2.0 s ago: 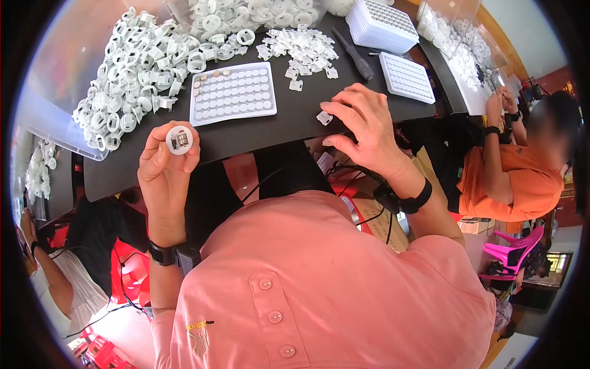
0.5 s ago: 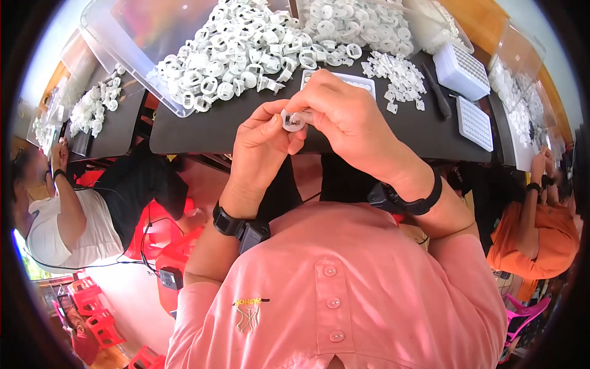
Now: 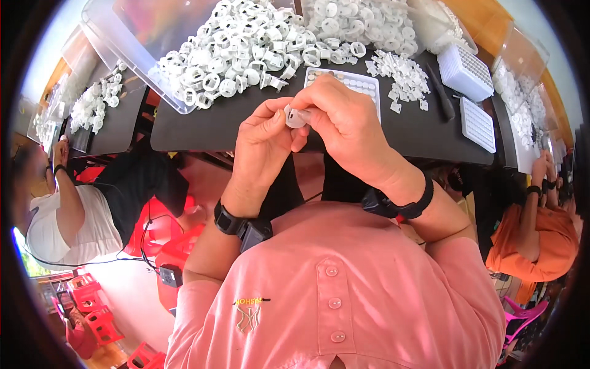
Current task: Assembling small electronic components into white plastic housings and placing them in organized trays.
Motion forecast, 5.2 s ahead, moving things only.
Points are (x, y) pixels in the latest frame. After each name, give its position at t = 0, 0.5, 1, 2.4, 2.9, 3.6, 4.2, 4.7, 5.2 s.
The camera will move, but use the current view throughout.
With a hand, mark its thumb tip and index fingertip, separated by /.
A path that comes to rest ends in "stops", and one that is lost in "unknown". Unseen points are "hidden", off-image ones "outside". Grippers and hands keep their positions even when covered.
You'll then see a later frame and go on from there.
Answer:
round white plastic housing: (296, 116) (297, 118) (299, 120) (291, 113) (296, 112) (290, 111) (287, 110) (291, 110) (289, 105)
small white plastic cover: (299, 116) (299, 118) (303, 120) (294, 113) (298, 112) (293, 112) (290, 110) stops
left hand: (278, 110)/(294, 100) (280, 110)/(293, 103) (284, 114)/(296, 106) (271, 104)/(287, 98) (271, 108)/(289, 98) (271, 115)/(280, 98) (269, 106)/(278, 99) (272, 107)/(285, 99) (272, 103)/(284, 94)
right hand: (307, 109)/(303, 107) (311, 119)/(310, 119) (314, 110)/(311, 107) (299, 112)/(301, 95) (300, 112)/(308, 103) (293, 108)/(302, 108) (291, 106)/(301, 107) (291, 104)/(302, 106) (297, 106)/(300, 103)

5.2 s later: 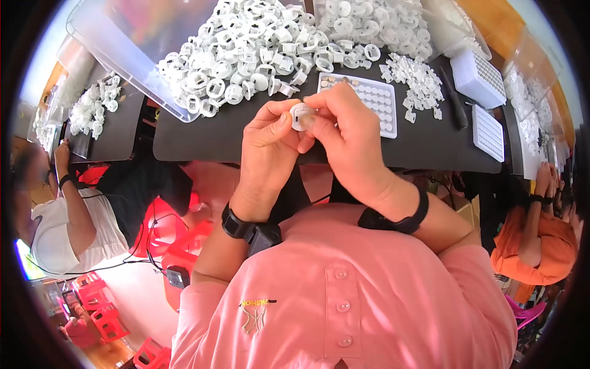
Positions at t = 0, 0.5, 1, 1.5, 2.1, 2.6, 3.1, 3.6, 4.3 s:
round white plastic housing: (301, 116) (304, 119) (298, 121) (296, 121) (295, 124) (296, 126) stops
small white plastic cover: (304, 116) (308, 121) (402, 132) (426, 125) (428, 130) stops
left hand: (283, 114)/(295, 103) (286, 115)/(294, 104) (276, 119)/(288, 107) (276, 121)/(292, 109) (272, 121)/(288, 111) (273, 125)/(287, 113) (275, 126)/(290, 119) stops
right hand: (309, 117)/(313, 114) (317, 122)/(319, 120) (401, 135)/(409, 131) (430, 124)/(429, 119) (449, 134)/(442, 123) (444, 131)/(438, 120) (415, 100)/(411, 98) (414, 101)/(409, 98) (407, 104)/(405, 98)

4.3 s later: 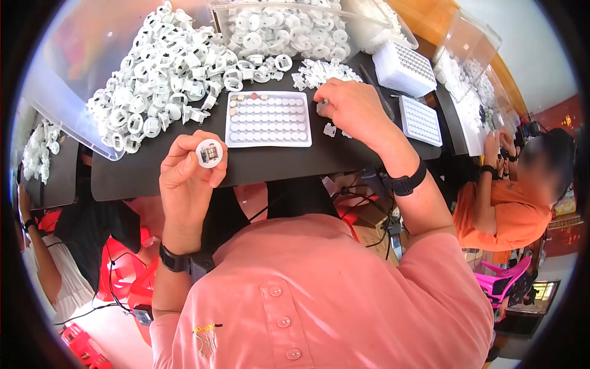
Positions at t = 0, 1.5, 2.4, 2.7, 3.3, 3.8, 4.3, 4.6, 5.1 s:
round white plastic housing: (209, 153) (190, 131) (198, 129) (199, 130) (204, 144) (203, 148) (207, 152) (209, 155) (206, 146)
small white plastic cover: (323, 108) (185, 199) (193, 196) (194, 195) (209, 143) (205, 149) (210, 152) (212, 155) (208, 146)
left hand: (187, 155)/(202, 144) (172, 132)/(183, 119) (179, 129)/(190, 119) (181, 130)/(192, 119) (184, 145)/(196, 131) (185, 147)/(199, 132) (190, 146)/(204, 134) (192, 149)/(206, 138) (188, 140)/(205, 132)
right hand: (325, 109)/(323, 103) (198, 198)/(195, 196) (199, 194)/(193, 185) (205, 193)/(199, 187) (218, 136)/(218, 132) (209, 144)/(213, 144) (213, 144)/(219, 144) (215, 151)/(216, 143) (210, 147)/(213, 138)

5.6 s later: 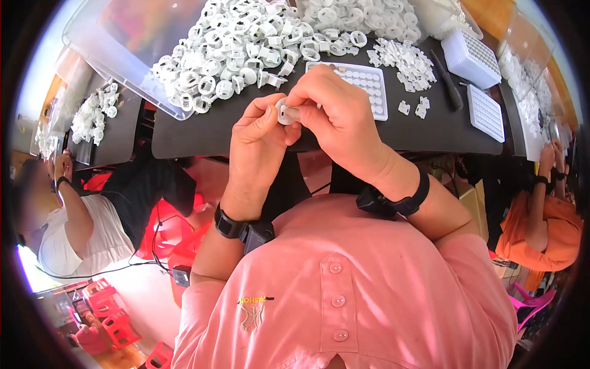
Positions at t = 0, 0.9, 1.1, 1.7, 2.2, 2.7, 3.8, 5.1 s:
round white plastic housing: (287, 112) (290, 113) (289, 113) (288, 117) (281, 110) (301, 142) hidden hidden
round white plastic housing: hidden hidden (274, 81) (274, 81) (274, 81) (274, 81) (276, 83) (311, 127)
right hand: (301, 101)/(302, 98) (296, 104)/(294, 101) (298, 106)/(293, 102) (290, 113)/(290, 99) (310, 97)/(309, 85) (305, 142)/(310, 134) (364, 147)/(361, 139) (325, 117)/(317, 88)

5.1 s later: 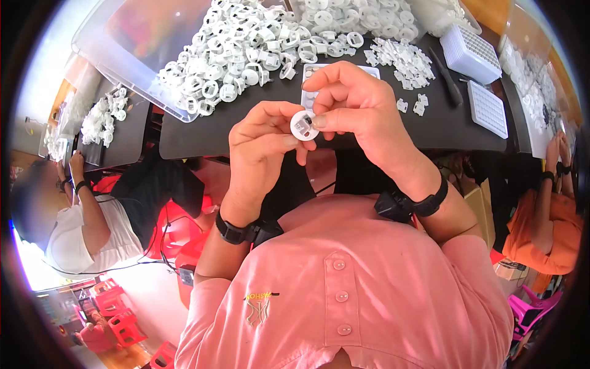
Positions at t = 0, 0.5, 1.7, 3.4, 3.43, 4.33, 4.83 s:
round white plastic housing: (304, 125) (301, 117) (288, 103) (294, 107) (294, 106) (292, 112) (293, 113)
left hand: (290, 130)/(298, 109) (282, 113)/(293, 104) (275, 108)/(285, 96) (281, 105)/(292, 99) stops
right hand: (319, 116)/(311, 89) (314, 126)/(311, 92) (378, 52)/(377, 39) (309, 104)/(310, 95) (308, 103)/(309, 96) (302, 113)/(306, 111) (300, 119)/(305, 116)

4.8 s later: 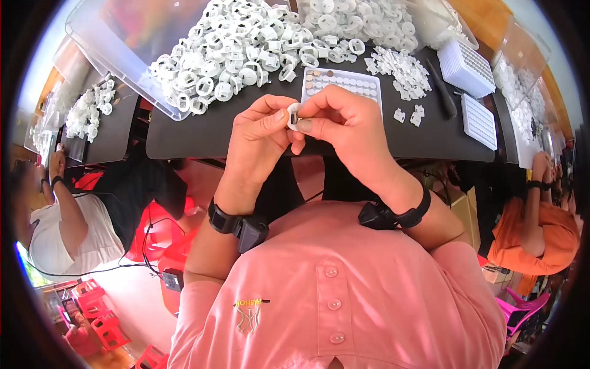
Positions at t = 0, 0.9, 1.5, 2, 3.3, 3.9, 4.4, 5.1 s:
right hand: (301, 123)/(306, 121) (309, 122)/(310, 120) (306, 128)/(311, 128) (311, 119)/(310, 116) (318, 113)/(314, 108) (311, 111)/(310, 105) (332, 77)/(327, 71) (321, 87)/(319, 79)

